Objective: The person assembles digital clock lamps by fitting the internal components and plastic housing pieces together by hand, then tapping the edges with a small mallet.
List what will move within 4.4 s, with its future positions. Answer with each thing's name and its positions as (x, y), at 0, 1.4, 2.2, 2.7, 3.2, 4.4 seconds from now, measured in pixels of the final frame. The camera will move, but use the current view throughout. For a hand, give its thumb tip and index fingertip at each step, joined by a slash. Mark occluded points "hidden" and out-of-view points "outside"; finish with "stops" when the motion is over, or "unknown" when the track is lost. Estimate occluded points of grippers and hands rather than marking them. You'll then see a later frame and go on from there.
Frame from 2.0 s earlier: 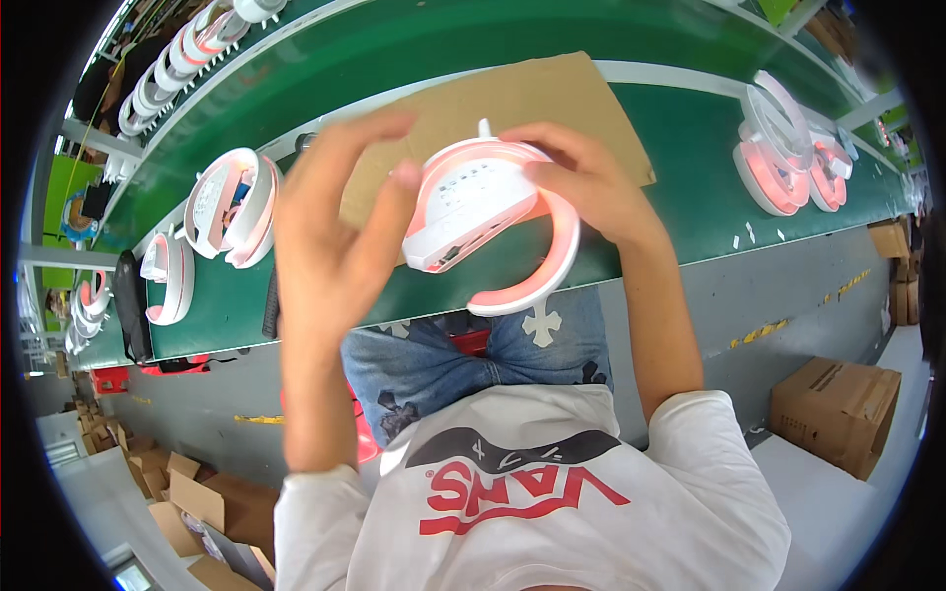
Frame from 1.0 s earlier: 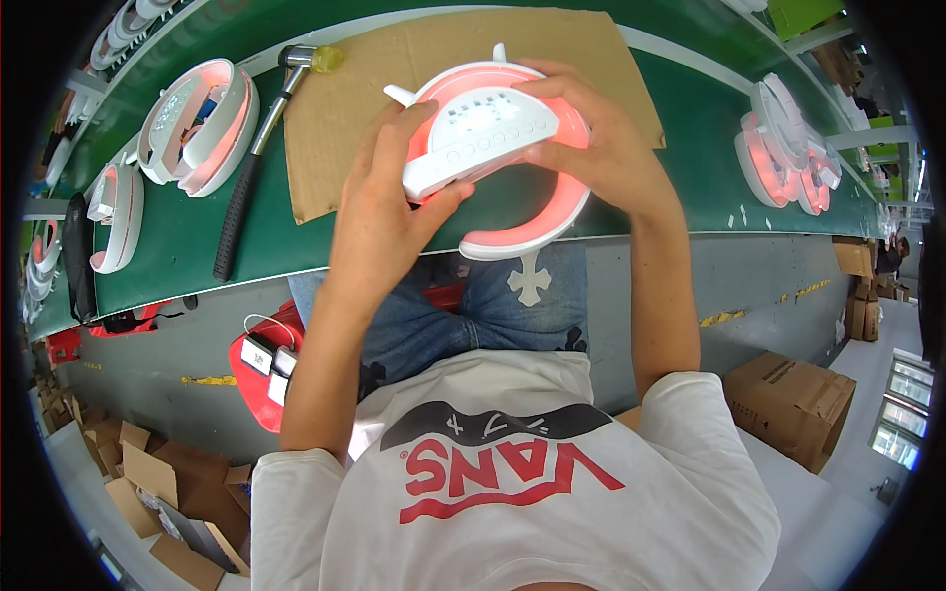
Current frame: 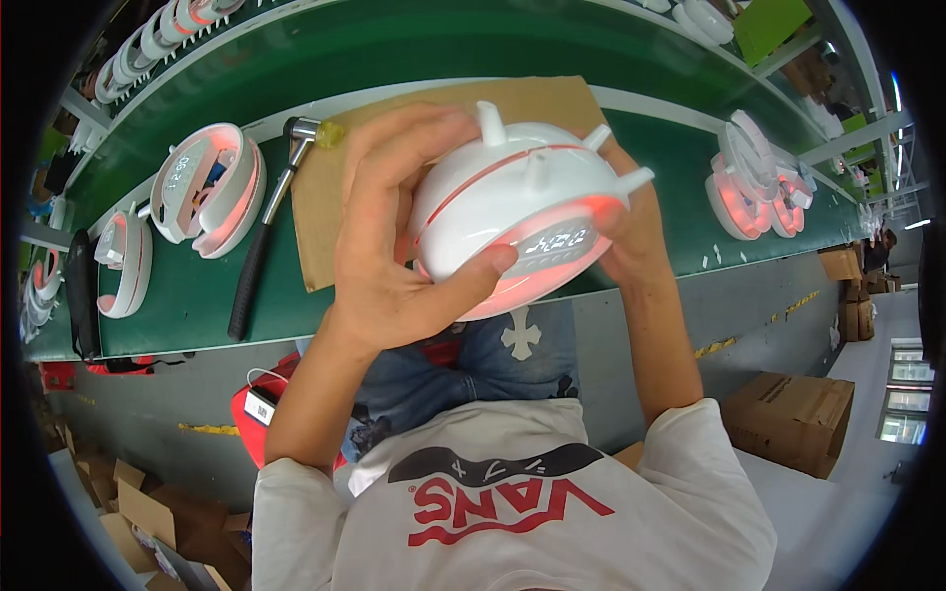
white ring clock lamp, closed housing: (517, 216) (544, 91) (537, 217) (560, 225) (527, 237) (485, 156)
left hand: (507, 241)/(464, 106) (425, 17)/(417, 19) (471, 131)/(440, 51) (468, 141)/(443, 64) (448, 177)/(426, 78) (432, 114)/(404, 131)
right hand: (594, 216)/(568, 131) (606, 116)/(592, 87) (578, 223)/(618, 191) (596, 203)/(585, 165) (593, 196)/(579, 189) (558, 138)/(581, 116)

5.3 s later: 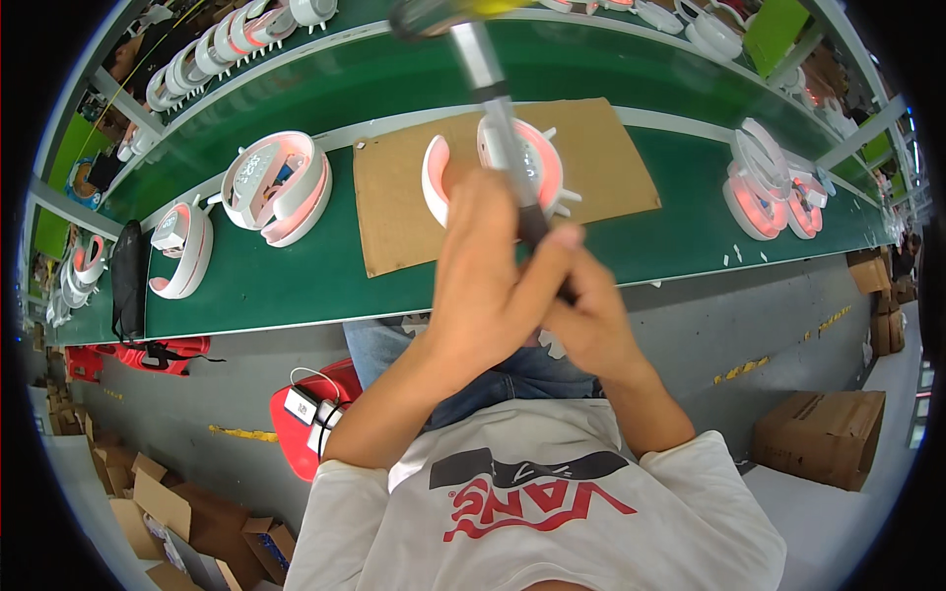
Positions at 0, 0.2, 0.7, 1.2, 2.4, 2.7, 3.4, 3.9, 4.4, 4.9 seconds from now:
white ring clock lamp, closed housing: (503, 170) (499, 170) (480, 170) (463, 164) (458, 170) (457, 173) (471, 162) (471, 162) (462, 166) (457, 154)
small mallet with yellow tip: (506, 145) (651, 159) (640, 230) (606, 253) (578, 244) (588, 235) (622, 216) (629, 199) (603, 220) (579, 251)
left hand: (561, 229)/(533, 203) (576, 215)/(553, 167) (484, 229)/(502, 171) (496, 219)/(487, 168) (463, 243)/(464, 172) (442, 244)/(460, 180) (280, 339)/(261, 327) (259, 393)/(248, 392) (433, 225)/(451, 159) (476, 216)/(484, 161)
right hand: (526, 304)/(520, 230) (642, 268)/(643, 226) (669, 307)/(666, 271) (664, 323)/(656, 283) (644, 321)/(634, 278) (664, 316)/(655, 271) (670, 269)/(669, 234) (661, 238)/(660, 211) (661, 296)/(657, 253) (646, 330)/(643, 283)

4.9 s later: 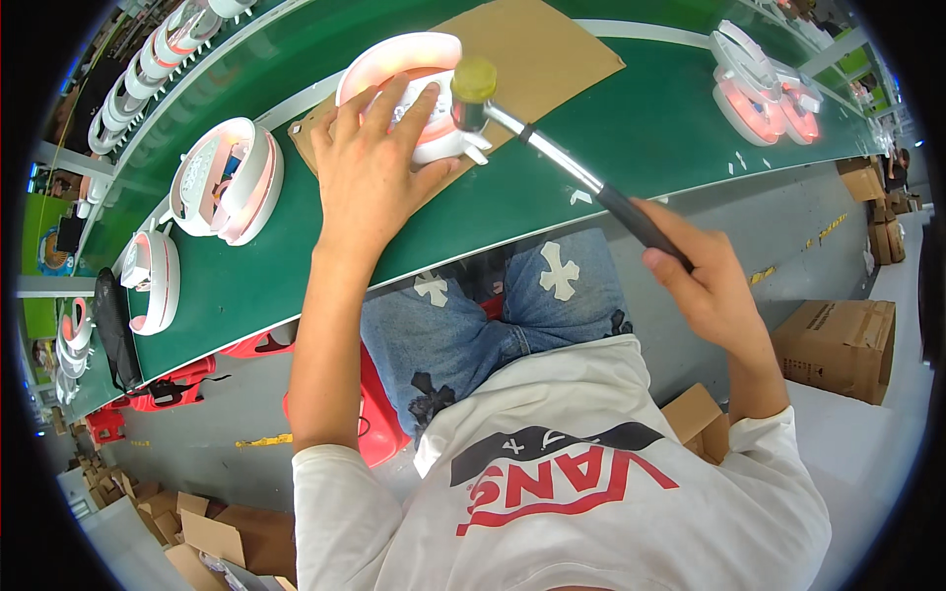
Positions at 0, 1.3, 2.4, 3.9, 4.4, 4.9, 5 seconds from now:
white ring clock lamp, closed housing: (409, 98) (418, 94) (427, 117) (446, 116) (420, 103) (416, 101) (410, 103)
small mallet with yellow tip: (573, 170) (562, 168) (597, 147) (576, 196) (578, 163) (564, 146) (539, 177)
left hand: (444, 159)/(439, 96) (432, 154)/(431, 98) (457, 194)/(444, 116) (455, 174)/(462, 89) (434, 165)/(411, 123) (429, 170)/(411, 135) (420, 170)/(405, 134)
right hand: (665, 254)/(651, 199) (653, 254)/(638, 196) (681, 234)/(666, 183) (679, 282)/(667, 223) (673, 258)/(661, 194) (651, 253)/(636, 194) (644, 258)/(626, 201)

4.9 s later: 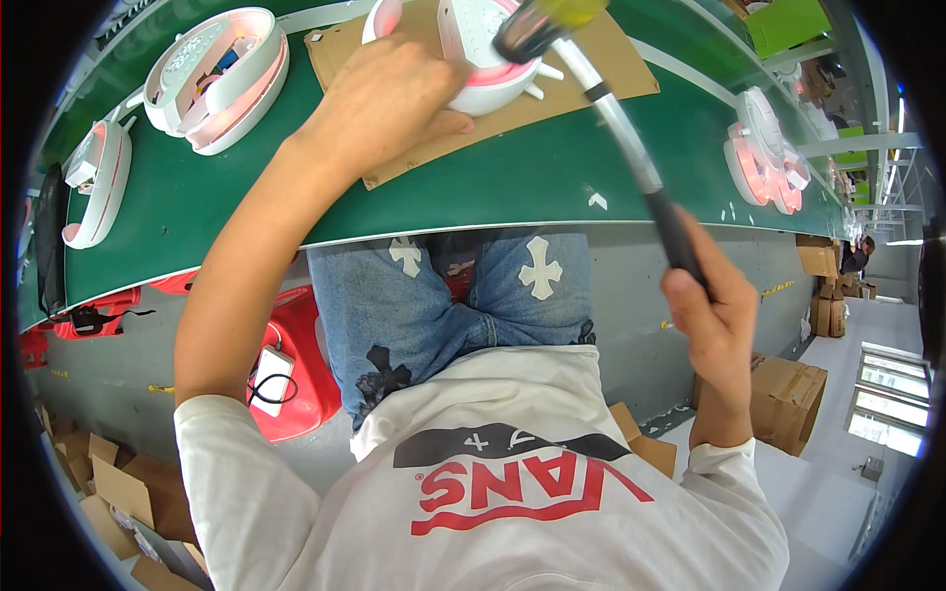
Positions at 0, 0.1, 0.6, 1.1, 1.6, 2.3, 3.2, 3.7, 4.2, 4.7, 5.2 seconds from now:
white ring clock lamp, closed housing: (466, 50) (464, 49) (452, 49) (457, 59) (450, 71) (458, 74) (468, 64) (869, 199) (854, 161) (560, 82) (502, 125)
small mallet with yellow tip: (633, 148) (595, 168) (583, 171) (584, 168) (583, 156) (598, 119) (576, 93) stops
left hand: (448, 126)/(440, 84) (442, 123)/(438, 80) (436, 130)/(441, 85) (416, 132)/(426, 81) (396, 132)/(423, 67) (411, 137)/(435, 88) outside/(361, 13) (355, 82)/(384, 96) (406, 120)/(411, 126) (415, 163)/(408, 70) (458, 180)/(393, 45)
right hand: (664, 271)/(662, 213) (655, 274)/(649, 217) (651, 274)/(647, 210) (655, 281)/(651, 215) (656, 277)/(649, 210) (656, 271)/(654, 194) (559, 140)/(579, 10) (801, 156)/(746, 102) (769, 124)/(688, 57) (628, 104)/(566, 70) (581, 156)/(532, 127)

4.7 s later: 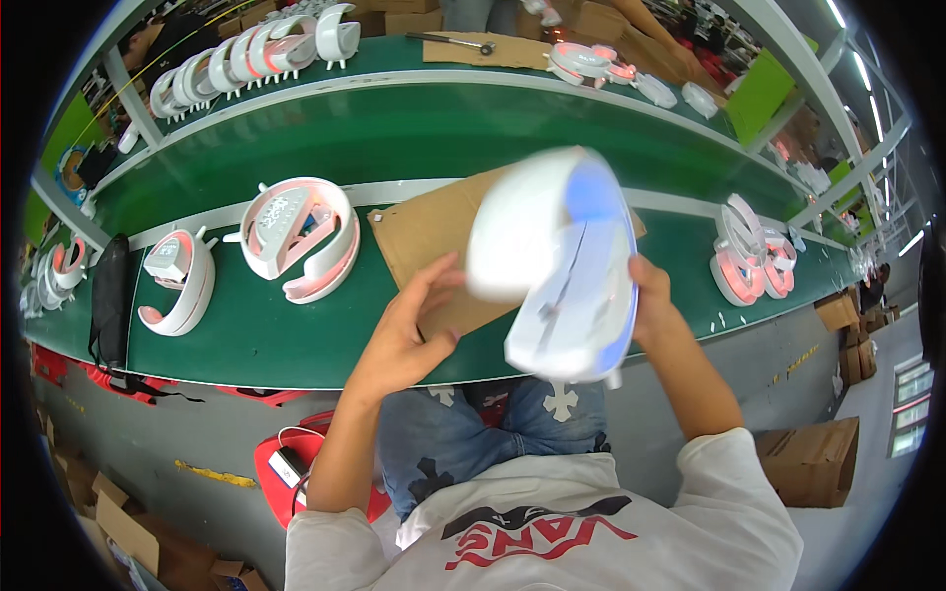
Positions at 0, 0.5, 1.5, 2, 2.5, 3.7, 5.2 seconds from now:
white ring clock lamp, closed housing: (559, 266) (642, 340) (668, 476) (742, 498) (718, 403) (539, 132) (704, 165)
left hand: (464, 328)/(456, 258) (495, 351)/(447, 244) (606, 436)/(608, 333) (608, 451)/(637, 347) (560, 349)/(555, 194) (520, 279)/(524, 265) (90, 392)/(96, 389)
right hand: (607, 275)/(566, 247) (575, 318)/(542, 298) (604, 472)/(632, 441) (620, 476)/(644, 439) (628, 370)/(645, 310) (615, 174)/(601, 120) (749, 192)/(730, 174)

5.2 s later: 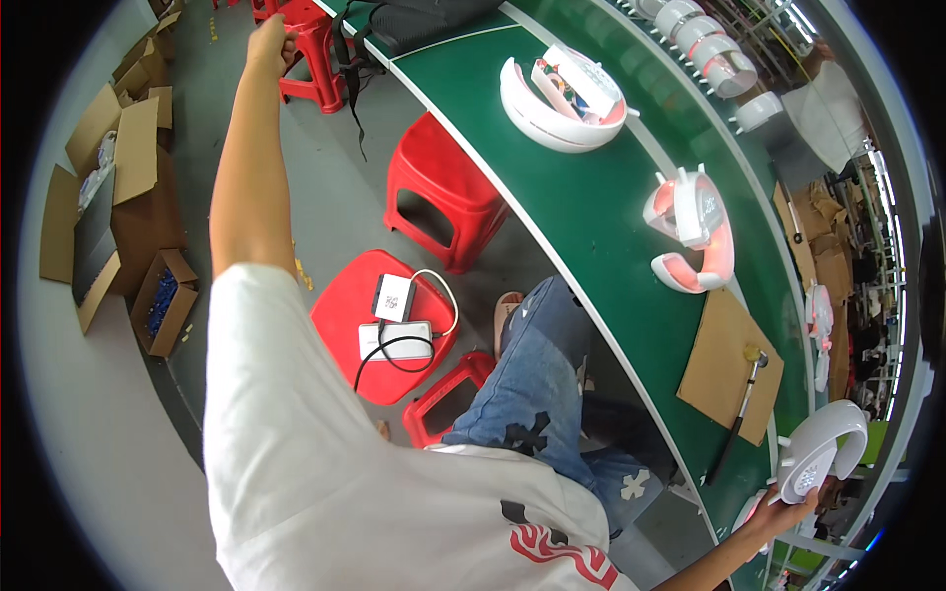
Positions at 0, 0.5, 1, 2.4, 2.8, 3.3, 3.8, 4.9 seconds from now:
white ring clock lamp, closed housing: (817, 451) (806, 458) (790, 426) (835, 314) stops
white and pink clock lamp, loose housing: (690, 229) (690, 229) (690, 229) (695, 232) (709, 250) (725, 385) (733, 385) (726, 382)
left hand: (289, 15)/(295, 21) (309, 48)/(309, 58) (728, 194)/(736, 178) (684, 242)/(692, 162) (692, 255)/(716, 201) (715, 383)/(748, 365) (724, 363)/(750, 356) (713, 346)/(718, 341)
right hand: (816, 488)/(817, 469) (803, 488)/(802, 471) (789, 459)/(800, 441) (753, 303)/(748, 292) (736, 276)/(732, 259) (739, 420)/(748, 403) (744, 431)/(761, 411) (738, 441)/(746, 427)

